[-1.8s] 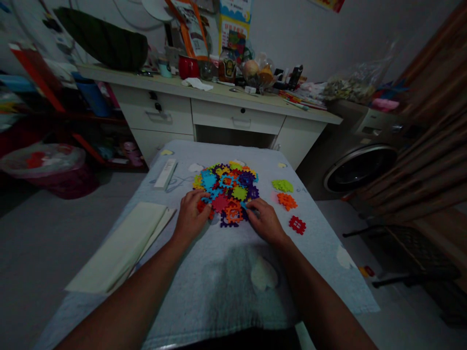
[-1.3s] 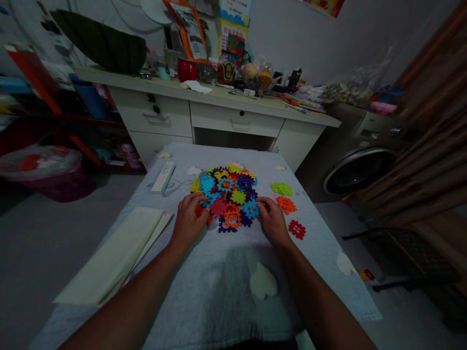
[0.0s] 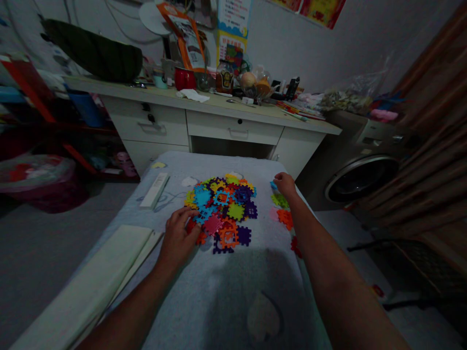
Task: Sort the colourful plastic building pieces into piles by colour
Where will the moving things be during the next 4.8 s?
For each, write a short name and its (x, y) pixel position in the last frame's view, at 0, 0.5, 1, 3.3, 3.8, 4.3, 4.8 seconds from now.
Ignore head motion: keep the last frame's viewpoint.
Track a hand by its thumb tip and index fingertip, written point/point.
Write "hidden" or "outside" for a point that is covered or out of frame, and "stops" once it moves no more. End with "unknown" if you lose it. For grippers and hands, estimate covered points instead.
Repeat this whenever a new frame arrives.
small yellow square piece: hidden (246, 184) (246, 181) hidden hidden (267, 171) (267, 171)
left hand: (197, 223)/(199, 214) (197, 217)/(192, 206) (196, 193)/(192, 186) (203, 194)/(201, 186) (203, 194)/(199, 184) (203, 191)/(199, 185) (199, 189)/(196, 187)
right hand: (275, 182)/(275, 180) (252, 190)/(248, 183) (250, 186)/(251, 182) unknown

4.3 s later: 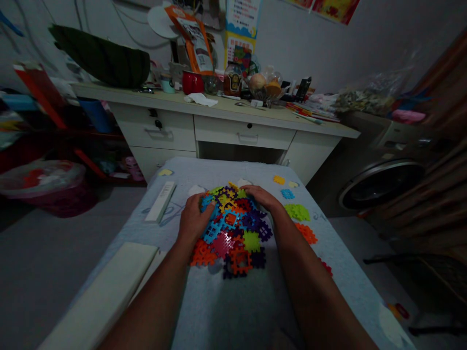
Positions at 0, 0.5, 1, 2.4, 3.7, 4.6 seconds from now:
lime green gear piece: (242, 193) (247, 197) (247, 199) (300, 206) hidden (297, 196)
orange plastic piece: hidden hidden hidden (297, 214) (310, 235) (310, 235)
right hand: (247, 192)/(239, 192) (253, 195)/(242, 190) (246, 197)/(244, 192) (297, 201)/(298, 199) (274, 206)/(270, 205) (304, 198)/(302, 195)

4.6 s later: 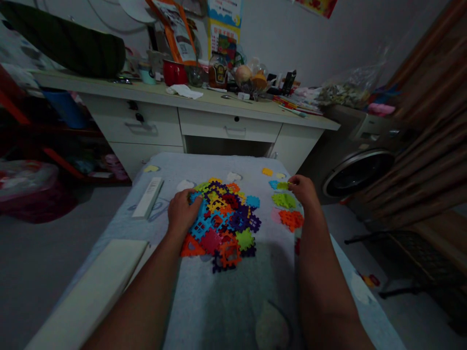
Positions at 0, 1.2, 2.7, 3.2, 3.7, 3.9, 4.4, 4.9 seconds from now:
lime green gear piece: (283, 186) hidden hidden (288, 199) (288, 199) (288, 199) hidden hidden
light blue gear piece: (252, 201) (252, 201) (274, 185) stops
orange square frame piece: (233, 188) (233, 188) (233, 188) (233, 187) (234, 186) (239, 182) (278, 188) (305, 216)
right hand: (290, 187)/(288, 184) (265, 198)/(263, 193) (265, 177)/(268, 177) (238, 189)/(234, 182) (236, 189)/(234, 185) (243, 183)/(242, 180) (282, 186)/(281, 183) (311, 213)/(307, 211)

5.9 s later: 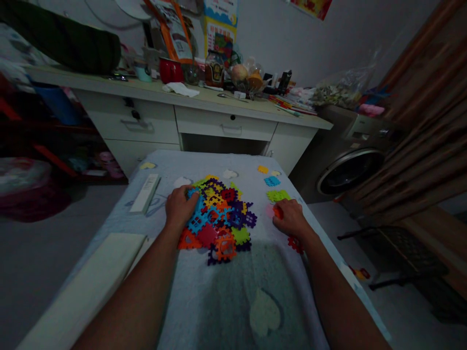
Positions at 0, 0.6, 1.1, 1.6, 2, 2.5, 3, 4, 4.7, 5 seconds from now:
purple gear piece: hidden hidden hidden (232, 185) (230, 170) (226, 170) stops
purple square piece: hidden hidden hidden hidden hidden hidden (219, 181) (222, 179) (234, 164) (230, 169)
right hand: (276, 217)/(275, 210) (251, 201)/(244, 192) (233, 194)/(230, 190) (234, 178)/(236, 177) (233, 168)/(238, 168) (232, 174)/(231, 172) (225, 185)/(220, 182) (231, 178)/(231, 176) (242, 168)/(239, 167) (238, 173)/(234, 172)

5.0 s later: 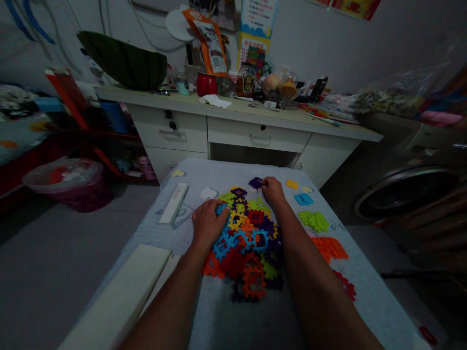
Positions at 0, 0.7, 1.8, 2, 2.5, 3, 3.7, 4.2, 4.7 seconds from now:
purple frame piece: (239, 193) (240, 192) (255, 181) stops
yellow gear piece: (236, 191) (236, 191) (236, 191) (236, 191) (236, 191) (241, 193) (284, 179) stops
right hand: (265, 187)/(261, 185) (247, 196)/(240, 194) (259, 183)/(263, 182) (261, 184)/(261, 181) (248, 196)/(236, 192) (248, 193)/(244, 194) (289, 181)/(291, 179) unknown

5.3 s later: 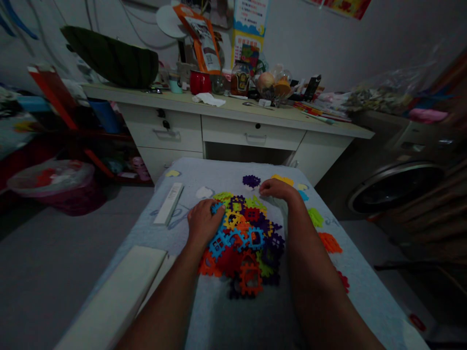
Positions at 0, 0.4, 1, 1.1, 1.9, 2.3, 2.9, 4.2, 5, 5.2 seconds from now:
lime green square piece: (253, 202) (253, 201) (263, 185) (271, 194) (316, 215) stops
red square piece: (252, 214) (252, 214) (252, 214) (252, 214) hidden hidden (251, 212) (355, 277) (340, 277) hidden
right hand: (263, 194)/(261, 194) (260, 204)/(254, 195) (264, 188)/(259, 183) (274, 188)/(269, 186) (323, 209)/(321, 209) (294, 205)/(291, 201) (252, 217)/(255, 209) (357, 281)/(358, 282) (336, 283)/(336, 268) (310, 255)/(307, 241)

